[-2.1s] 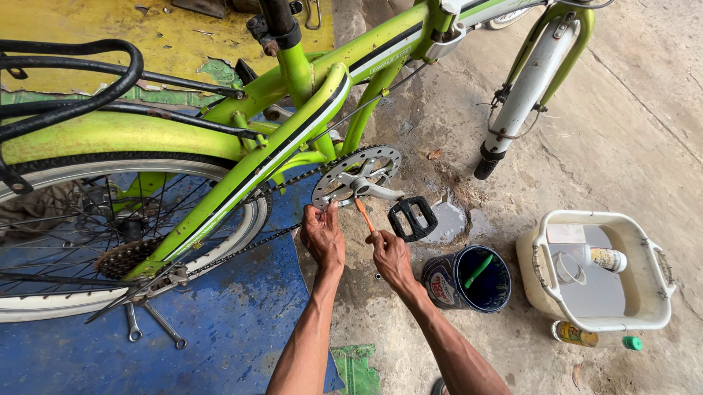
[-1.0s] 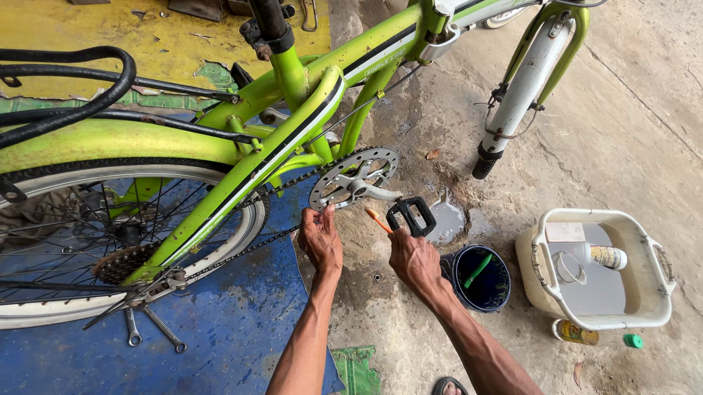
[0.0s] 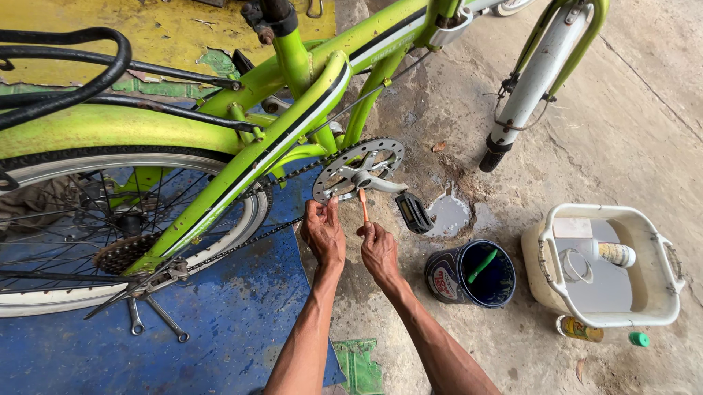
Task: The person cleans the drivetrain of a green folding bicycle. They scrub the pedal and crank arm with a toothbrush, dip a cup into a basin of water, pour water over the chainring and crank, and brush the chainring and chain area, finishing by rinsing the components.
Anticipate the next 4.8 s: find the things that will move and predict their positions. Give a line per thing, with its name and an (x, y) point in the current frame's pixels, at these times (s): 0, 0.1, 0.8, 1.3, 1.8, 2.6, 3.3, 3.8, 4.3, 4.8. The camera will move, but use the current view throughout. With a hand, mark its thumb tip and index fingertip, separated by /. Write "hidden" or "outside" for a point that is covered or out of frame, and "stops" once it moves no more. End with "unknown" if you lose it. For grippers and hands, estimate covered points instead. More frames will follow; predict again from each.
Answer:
orange toothbrush: (365, 210) (363, 214) (363, 218) (347, 208) (363, 212) (358, 208) (356, 213) (355, 212) (360, 215) (353, 211)
silver crankset with black pedal: (382, 184) (382, 184) (382, 185) (382, 184) (392, 173) (392, 172) (391, 172) (392, 172) (392, 171) (393, 166)
left hand: (336, 197)/(327, 213) (334, 197)/(327, 213) (324, 201)/(318, 205) (317, 201)/(316, 201) (327, 201)/(317, 202) (325, 200)/(319, 205) (324, 198)/(319, 203) (323, 199)/(320, 206) (325, 201)/(323, 207) (323, 199)/(313, 196)
right hand: (367, 218)/(359, 230) (365, 226)/(359, 238) (373, 231)/(368, 245) (358, 223)/(346, 238) (372, 227)/(375, 239) (371, 224)/(374, 225) (361, 232)/(351, 244) (364, 228)/(359, 237) (367, 226)/(368, 235) (359, 224)/(359, 232)

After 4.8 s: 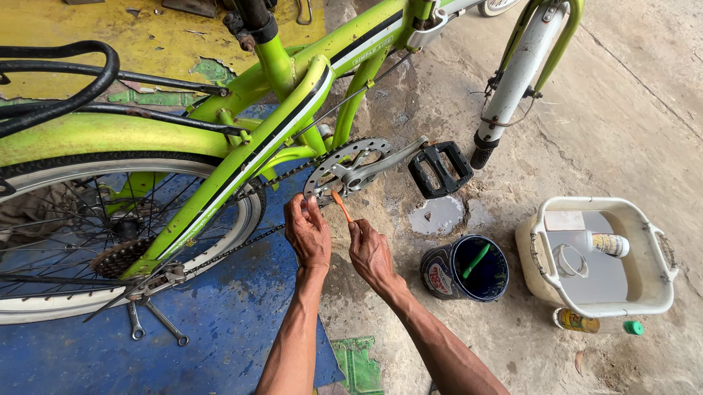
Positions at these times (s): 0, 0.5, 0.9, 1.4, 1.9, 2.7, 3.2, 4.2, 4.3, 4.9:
orange toothbrush: (345, 211) (337, 210) (346, 208) (347, 216) (351, 214) (348, 219) (362, 222) (452, 229) (483, 247) (468, 249)
silver crankset with black pedal: (382, 166) (381, 163) (379, 162) (376, 160) (371, 161) (370, 160) (370, 159) (348, 170) stops
left hand: (315, 200)/(305, 197) (315, 201)/(308, 203) (319, 202)/(315, 209) (319, 198)/(311, 205) (323, 202)/(316, 213) (326, 201)/(320, 212) (326, 202)/(320, 211) (325, 203)/(319, 210) (330, 207)/(323, 213) (327, 204)/(315, 208)
right hand: (351, 224)/(352, 232) (345, 221)/(336, 235) (357, 219)/(352, 233) (357, 230)/(357, 241) (362, 230)/(365, 237) (353, 234)/(347, 244) (370, 229)/(369, 239) (467, 244)/(468, 239) (493, 253)/(501, 259) (456, 251)/(468, 252)

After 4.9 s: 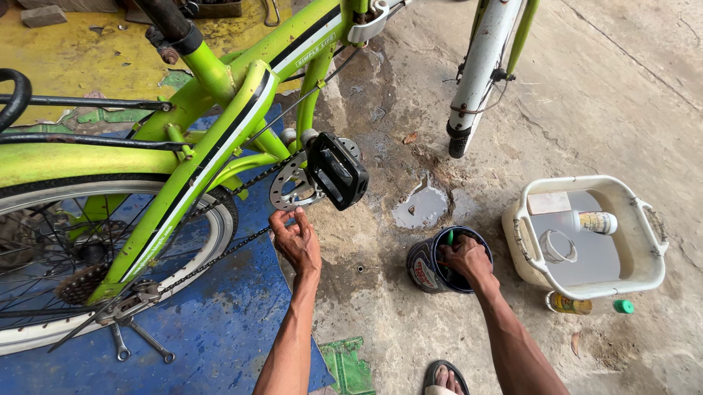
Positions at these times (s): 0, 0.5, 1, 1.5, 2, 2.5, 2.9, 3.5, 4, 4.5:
orange toothbrush: (450, 240) (464, 267) stops
green-handled paintbrush: (445, 267) (470, 235) (330, 199) (331, 199) (340, 200) (334, 213) (334, 214) (351, 224) (329, 244) hidden
silver crankset with black pedal: (315, 169) (320, 168) (326, 170) (328, 172) (326, 173) (320, 174) (318, 173) (315, 170) (306, 177) (305, 180)
left hand: (301, 208)/(291, 212) (302, 205)/(294, 212) (300, 203)/(296, 214) (301, 205)/(296, 212) (302, 205)/(300, 214) (296, 222)/(284, 215) (287, 160)/(296, 135) (296, 193)/(293, 192) (307, 171)/(257, 160) (304, 181)/(269, 163)
right hand: (441, 244)/(454, 243) (479, 222)/(480, 228) (345, 185)/(351, 187) (350, 194)/(357, 200) (351, 195)/(356, 195) (359, 203)/(355, 210) (337, 200)/(328, 207) (351, 222)/(344, 215) (313, 241)/(315, 223) (311, 246)/(302, 225)

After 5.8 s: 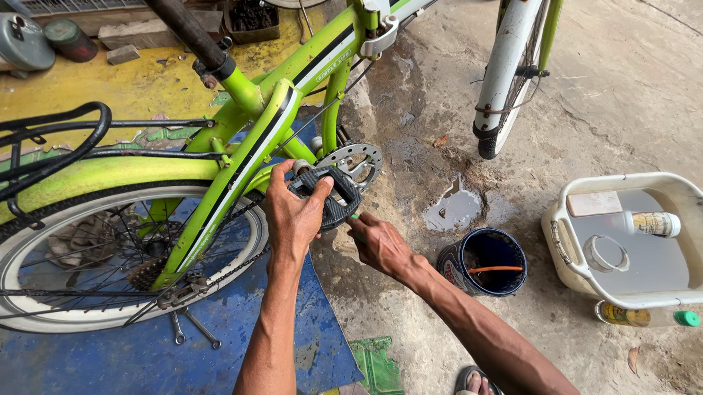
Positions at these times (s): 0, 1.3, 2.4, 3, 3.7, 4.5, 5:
green-handled paintbrush: (354, 218) (373, 217) (364, 202) (363, 209) (377, 203) (395, 182) (358, 223)
silver crankset with black pedal: (331, 185) (328, 186) (318, 189) (315, 201) (321, 208) stops
left hand: (330, 181)/(298, 163) (327, 184)/(295, 167) (314, 198)/(282, 181) (296, 237)/(276, 227) (306, 250)/(294, 244) stops
right hand: (350, 233)/(351, 227) (364, 208)/(360, 209) (360, 216)/(347, 209) (363, 211)/(359, 207) (373, 204)/(370, 200) (403, 172)/(399, 175) (359, 218)/(355, 215)

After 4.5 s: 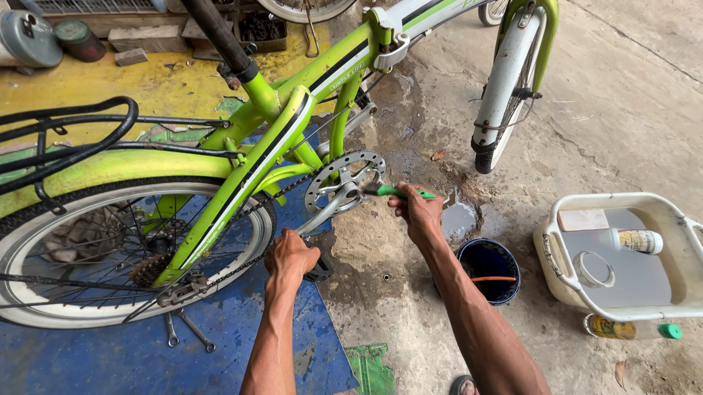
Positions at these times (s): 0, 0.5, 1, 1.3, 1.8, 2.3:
green-handled paintbrush: (395, 192) (359, 230) (367, 223) (365, 225) (357, 204) (394, 183)
right hand: (404, 183)/(399, 185) (360, 225)/(356, 222) (366, 221)/(361, 219) (364, 224)/(362, 220) (356, 203)/(353, 200) (389, 182)/(386, 182)

